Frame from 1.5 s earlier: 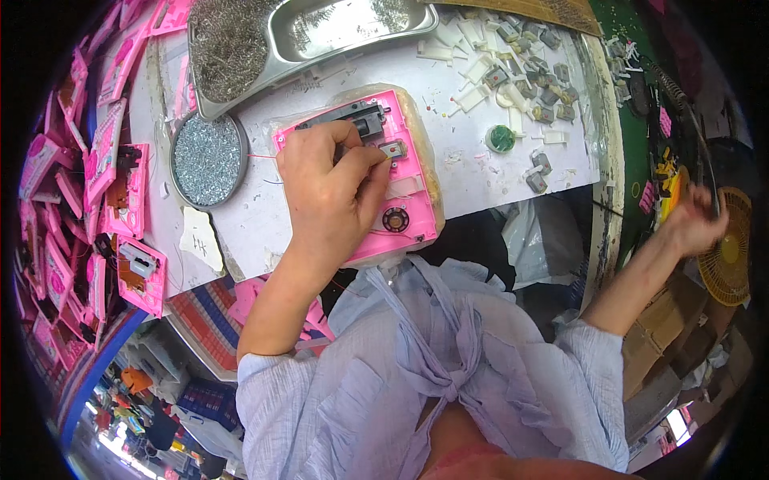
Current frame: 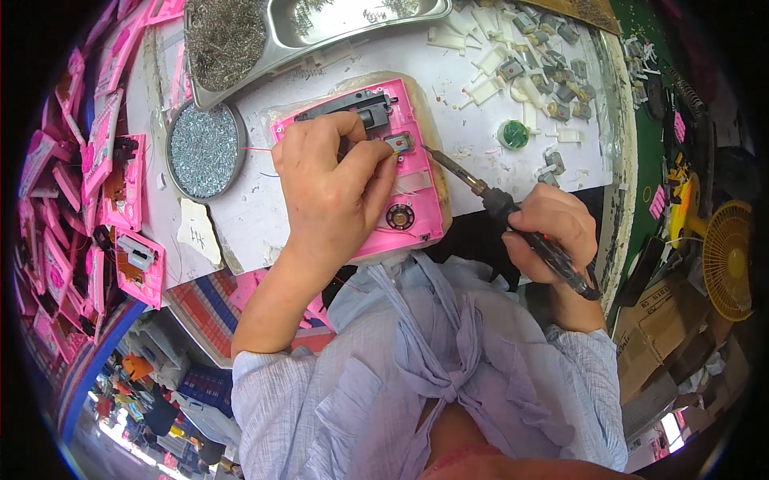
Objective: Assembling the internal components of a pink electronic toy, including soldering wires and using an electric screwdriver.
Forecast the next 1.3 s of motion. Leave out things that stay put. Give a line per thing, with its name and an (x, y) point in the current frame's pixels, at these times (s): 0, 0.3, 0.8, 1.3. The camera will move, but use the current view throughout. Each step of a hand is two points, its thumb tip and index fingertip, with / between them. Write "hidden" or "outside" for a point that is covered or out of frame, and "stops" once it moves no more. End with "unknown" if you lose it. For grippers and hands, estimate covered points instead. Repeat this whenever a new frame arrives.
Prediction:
thin red wire: (266, 149) (266, 147) (264, 148) (361, 141)
left hand: (385, 162)/(382, 152) (385, 162)/(382, 153) (386, 163)/(383, 153) (359, 152)/(362, 135)
right hand: (499, 227)/(510, 215) (489, 225)/(496, 212) (495, 227)/(503, 216) (505, 216)/(519, 200)

